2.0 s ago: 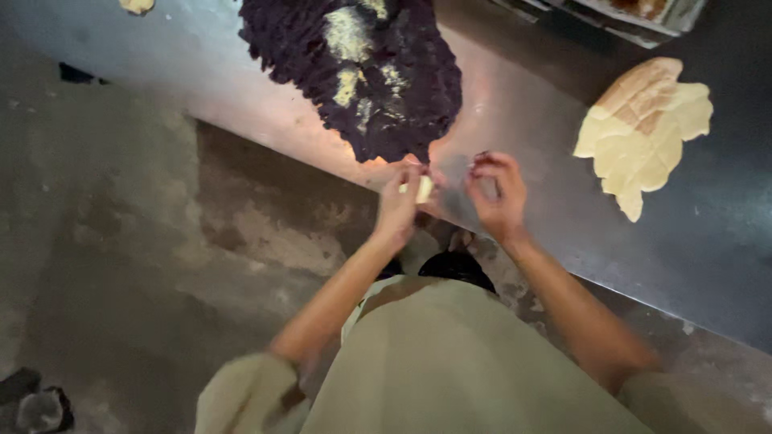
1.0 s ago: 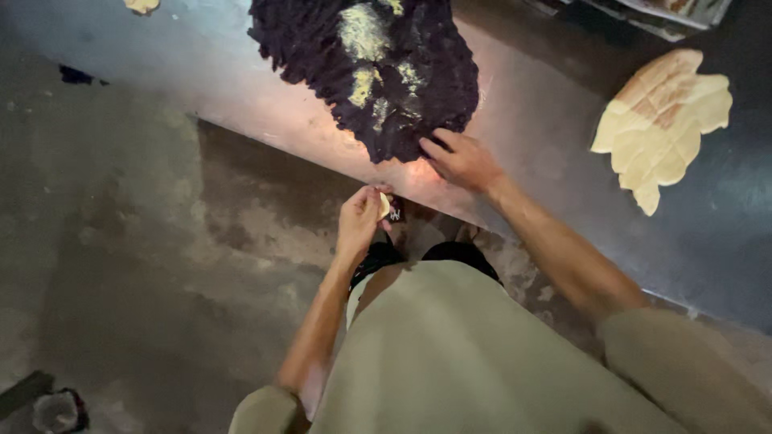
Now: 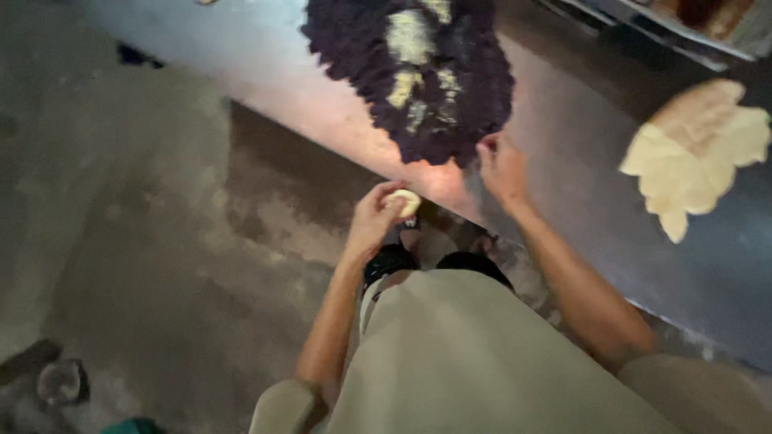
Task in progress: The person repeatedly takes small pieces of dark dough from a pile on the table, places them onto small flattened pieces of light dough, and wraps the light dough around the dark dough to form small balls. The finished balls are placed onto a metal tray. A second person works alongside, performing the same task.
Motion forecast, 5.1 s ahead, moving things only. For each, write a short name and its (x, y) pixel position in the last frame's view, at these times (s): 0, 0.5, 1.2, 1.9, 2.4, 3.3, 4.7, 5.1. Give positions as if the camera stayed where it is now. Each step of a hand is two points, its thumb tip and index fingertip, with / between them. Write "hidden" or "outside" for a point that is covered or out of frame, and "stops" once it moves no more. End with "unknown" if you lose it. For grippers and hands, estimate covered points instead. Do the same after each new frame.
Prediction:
small light dough piece: (404, 203) (398, 206) (403, 207) (575, 179) (582, 179) (550, 202) (550, 194) (573, 191)
small dark dough piece: hidden (476, 153) (468, 185) (575, 186) (581, 184) (553, 203) hidden hidden
left hand: (401, 199)/(403, 190) (389, 179)/(399, 194) (403, 174)/(404, 198) (575, 196)/(578, 173) (574, 196)/(577, 159) (540, 208)/(546, 190) (551, 202)/(544, 159) (568, 188)/(574, 170)
right hand: (473, 150)/(483, 140) (466, 162)/(473, 143) (472, 192)/(468, 176) (586, 186)/(578, 174) (589, 191)/(589, 170) (553, 200)/(560, 183) (559, 196)/(557, 185) (593, 199)/(592, 182)

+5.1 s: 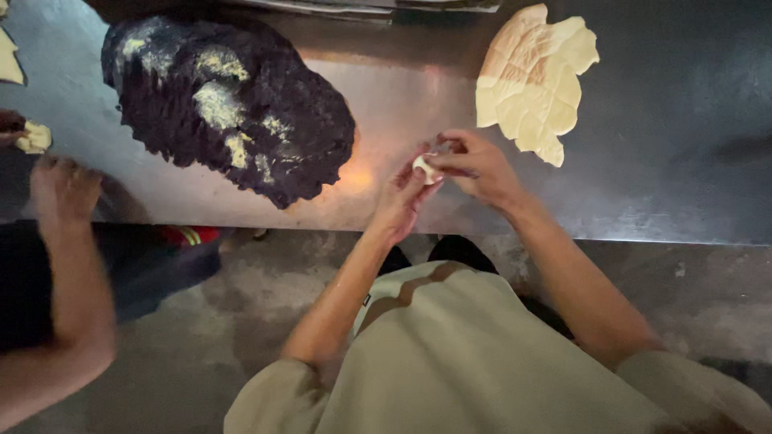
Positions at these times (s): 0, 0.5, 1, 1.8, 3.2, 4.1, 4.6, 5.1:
small light dough piece: (427, 169) (445, 163) (447, 176) hidden hidden outside stops
left hand: (422, 167)/(427, 146) (442, 172)/(446, 150) (447, 184)/(449, 152) (302, 235)/(283, 212) (279, 299)/(276, 286) (292, 271)/(288, 254) (457, 135)/(448, 122) (480, 105)/(464, 87)
right hand: (442, 169)/(433, 156) (461, 166)/(464, 158) (521, 139)/(542, 89) (410, 159)/(420, 121) unknown

